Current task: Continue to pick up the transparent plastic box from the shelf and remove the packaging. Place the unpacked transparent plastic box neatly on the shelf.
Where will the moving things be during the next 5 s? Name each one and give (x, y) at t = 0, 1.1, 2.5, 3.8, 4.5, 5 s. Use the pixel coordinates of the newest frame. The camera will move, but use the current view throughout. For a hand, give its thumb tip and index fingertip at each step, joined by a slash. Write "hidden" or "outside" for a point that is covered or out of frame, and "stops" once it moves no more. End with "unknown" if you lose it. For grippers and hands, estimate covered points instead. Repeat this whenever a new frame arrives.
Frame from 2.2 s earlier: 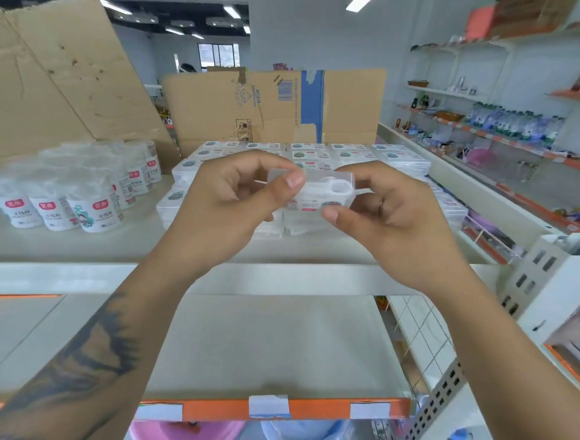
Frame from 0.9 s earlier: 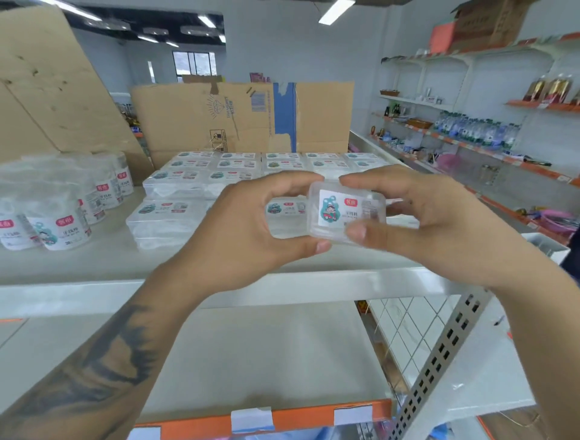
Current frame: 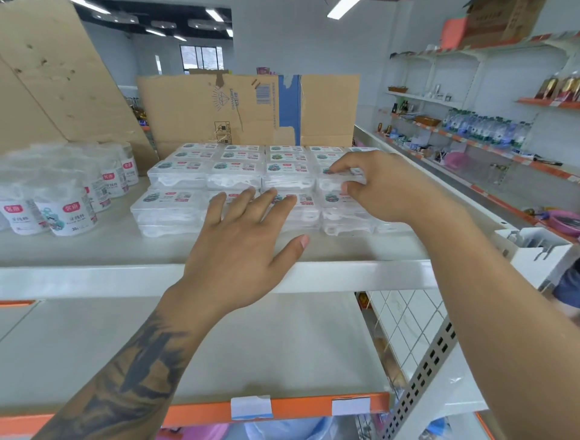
left hand: (303, 233)/(292, 193) (164, 404)/(165, 329) outside outside outside outside
right hand: (347, 182)/(331, 170) (261, 354)/(272, 300) outside outside outside outside

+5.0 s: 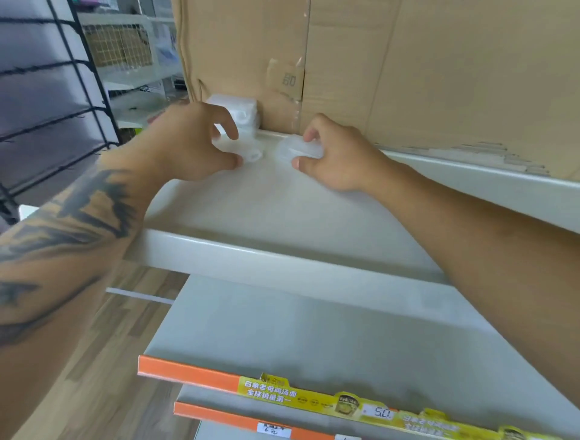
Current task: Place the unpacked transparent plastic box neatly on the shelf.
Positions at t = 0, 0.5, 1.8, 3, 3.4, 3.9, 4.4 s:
transparent plastic box with label: (299, 150) (506, 244) hidden outside outside outside hidden
transparent plastic box with label: (238, 150) (402, 240) outside outside outside outside outside
left hand: (244, 160)/(237, 138) (408, 262)/(406, 219) outside outside outside outside outside
right hand: (294, 161)/(309, 140) (498, 278)/(508, 221) unknown

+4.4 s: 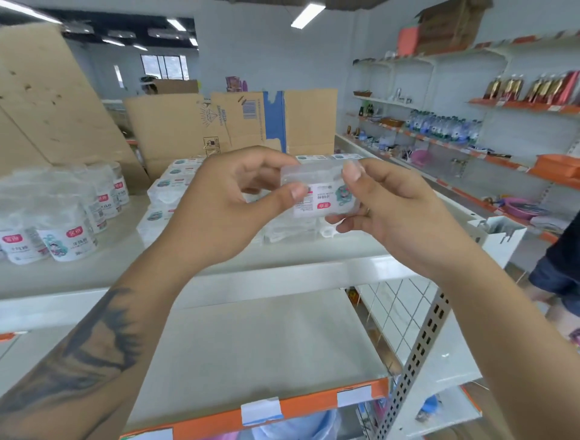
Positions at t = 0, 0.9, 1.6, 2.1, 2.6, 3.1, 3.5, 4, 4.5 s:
transparent plastic box with label: (319, 188) (388, 240) (391, 177) (375, 179) (372, 178) (376, 183) stops
transparent plastic box with label: (219, 202) (226, 203) (226, 203) (226, 203) (226, 203) (226, 203) (220, 215) (277, 280) (326, 283)
left hand: (302, 192)/(301, 175) (368, 275)/(372, 182) (371, 231)/(345, 180) (358, 237)/(334, 198) (353, 239)/(334, 198) (240, 219)/(224, 186) (232, 224)/(223, 198) (283, 284)/(279, 261) (314, 289)/(311, 280)
right hand: (345, 170)/(327, 184) (412, 232)/(398, 224) (395, 196)/(383, 155) (382, 189)/(371, 170) (370, 190)/(364, 165) (300, 245)/(302, 211) (306, 242)/(307, 210) (308, 292)/(317, 246) (336, 272)/(355, 248)

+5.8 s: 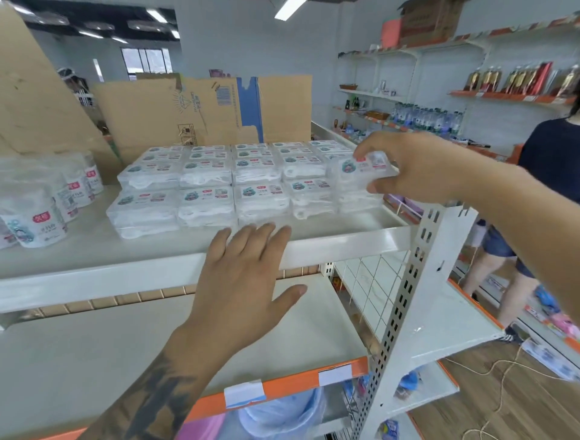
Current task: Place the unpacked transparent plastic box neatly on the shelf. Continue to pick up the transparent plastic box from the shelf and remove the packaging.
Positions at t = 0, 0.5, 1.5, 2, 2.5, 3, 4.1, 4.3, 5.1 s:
left hand: (303, 281)/(280, 235) (296, 287)/(278, 237) (221, 374)/(208, 305) outside unknown
right hand: (367, 187)/(352, 157) (363, 187)/(349, 163) (268, 342)/(278, 286) outside unknown

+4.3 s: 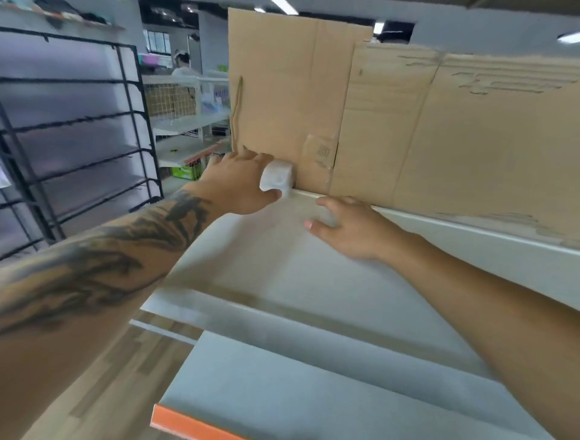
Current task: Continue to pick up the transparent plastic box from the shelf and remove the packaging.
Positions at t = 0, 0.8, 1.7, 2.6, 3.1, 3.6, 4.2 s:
transparent plastic box with label: (276, 172) (291, 183) (324, 215) (364, 220) outside hidden hidden
transparent plastic box with label: (281, 188) hidden (275, 187) (294, 215) outside hidden hidden
left hand: (280, 190)/(270, 154) (292, 202)/(299, 167) (282, 201)/(280, 175) (302, 234)/(302, 204) unknown
right hand: (306, 222)/(318, 201) (309, 219)/(323, 187) (333, 230)/(334, 201) (369, 243)/(374, 212) unknown

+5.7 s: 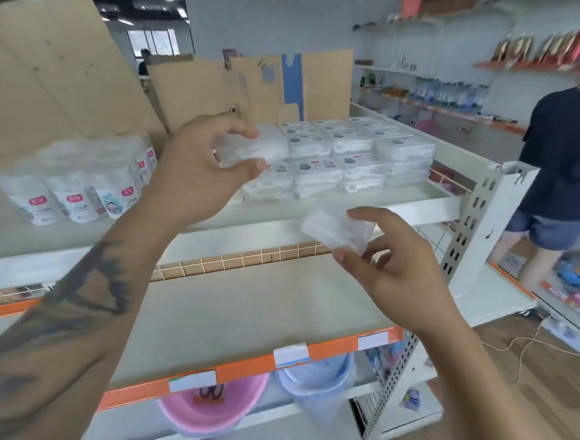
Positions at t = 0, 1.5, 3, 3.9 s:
transparent plastic box with label: (337, 230) (371, 129) (368, 138) (366, 146)
transparent plastic box with label: (253, 147) hidden (273, 126) (273, 126)
left hand: (263, 160)/(257, 135) (350, 129)/(342, 127) (362, 149)/(350, 117) (363, 150)/(354, 140)
right hand: (337, 252)/(348, 217) (393, 128)/(376, 141) (388, 217)/(392, 203) (385, 219)/(391, 203)

